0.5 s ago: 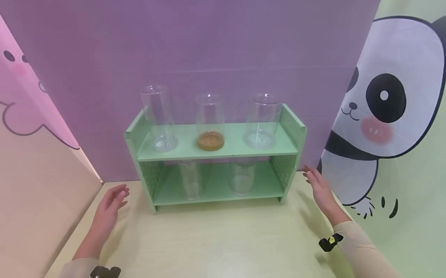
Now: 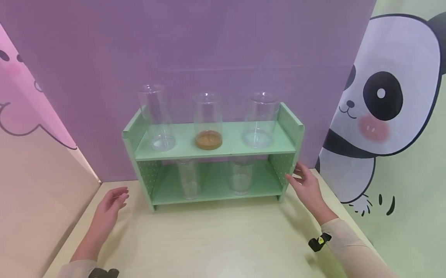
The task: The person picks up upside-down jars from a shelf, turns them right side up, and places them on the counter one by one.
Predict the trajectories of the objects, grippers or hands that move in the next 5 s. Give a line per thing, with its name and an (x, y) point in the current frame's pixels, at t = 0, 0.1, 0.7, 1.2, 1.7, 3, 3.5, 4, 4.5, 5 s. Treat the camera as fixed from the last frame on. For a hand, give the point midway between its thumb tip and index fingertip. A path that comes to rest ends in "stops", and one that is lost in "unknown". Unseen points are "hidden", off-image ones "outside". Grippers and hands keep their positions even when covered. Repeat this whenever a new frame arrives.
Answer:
narrow clear plastic jar: (189, 178) (189, 178) (189, 178) (189, 178) (189, 178) (188, 178) (191, 183) (194, 191) (196, 197) (206, 201)
left hand: (123, 190) (124, 190) (128, 193) (157, 195) (176, 190) (185, 182) (188, 190) (190, 199) (192, 205) (202, 209)
right hand: (281, 166) (280, 166) (280, 168) (281, 167) (280, 167) (280, 167) (281, 167) (281, 167) (287, 169) (249, 179)

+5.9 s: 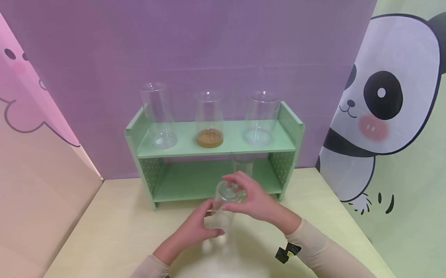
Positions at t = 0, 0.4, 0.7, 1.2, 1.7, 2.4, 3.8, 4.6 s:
narrow clear plastic jar: (224, 211) (226, 207) (224, 204) (223, 202) (219, 197) (218, 202) (204, 206) (196, 205)
left hand: (218, 213) (216, 215) (207, 210) (199, 204) (195, 189) (209, 181) (201, 185) (193, 186)
right hand: (216, 191) (223, 187) (233, 187) (239, 196) (232, 204) (220, 214) (286, 160) (287, 142)

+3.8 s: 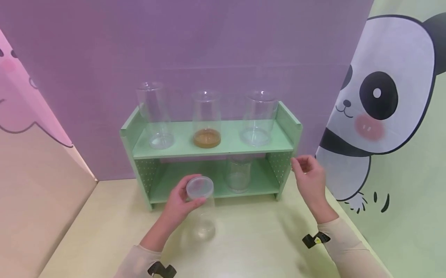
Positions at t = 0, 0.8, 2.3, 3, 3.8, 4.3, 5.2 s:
narrow clear plastic jar: (201, 207) (194, 206) (162, 203) stops
left hand: (198, 186) (190, 187) (157, 187) (156, 189) (156, 189) (147, 184) (130, 147)
right hand: (284, 160) (285, 142) stops

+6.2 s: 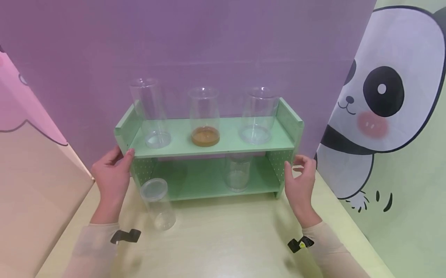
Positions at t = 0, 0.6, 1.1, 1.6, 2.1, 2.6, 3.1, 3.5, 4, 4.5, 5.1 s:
wide clear plastic jar: (238, 171) (238, 171) (238, 171) (238, 171) (239, 171) (241, 179) (239, 186) (237, 191) (235, 196) (232, 199) (227, 206)
left hand: (126, 146) (126, 146) (126, 146) (126, 146) (126, 146) (127, 146) (126, 146) (126, 146) (127, 146) (130, 155) (218, 189)
right hand: (283, 159) (248, 174) (238, 172) (235, 172) (235, 172) (235, 179) (235, 188) (234, 193) (232, 198) (229, 201) (225, 207)

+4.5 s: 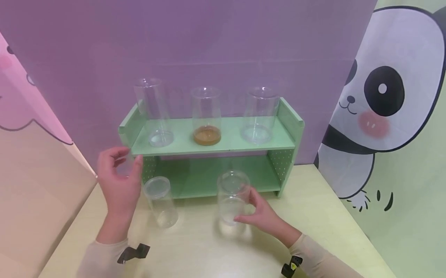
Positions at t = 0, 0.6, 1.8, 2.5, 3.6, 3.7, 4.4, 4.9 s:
wide clear plastic jar: (233, 198) (228, 204) (227, 201) (223, 199) (225, 200) (224, 201) (225, 207) (226, 210)
left hand: (133, 154) (220, 187) (205, 197) (197, 195) (202, 206) (203, 207) (209, 215) (215, 218)
right hand: (231, 199) (226, 205) (230, 202) (235, 195) (238, 190) (237, 190) (229, 191) (224, 194)

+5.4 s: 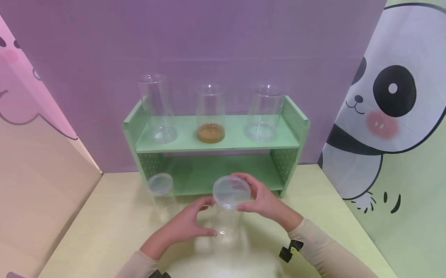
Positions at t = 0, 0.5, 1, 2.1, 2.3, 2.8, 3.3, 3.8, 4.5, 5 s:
wide clear plastic jar: (229, 206) (229, 207) (228, 207) (210, 201) (205, 199) (198, 199) (196, 201) (193, 202) stops
left hand: (212, 212) (168, 175) (127, 140) (134, 139) stops
right hand: (228, 190) (227, 190) (225, 191) (207, 185) (203, 184) (194, 183) (192, 186) (189, 188) (187, 191) (190, 189)

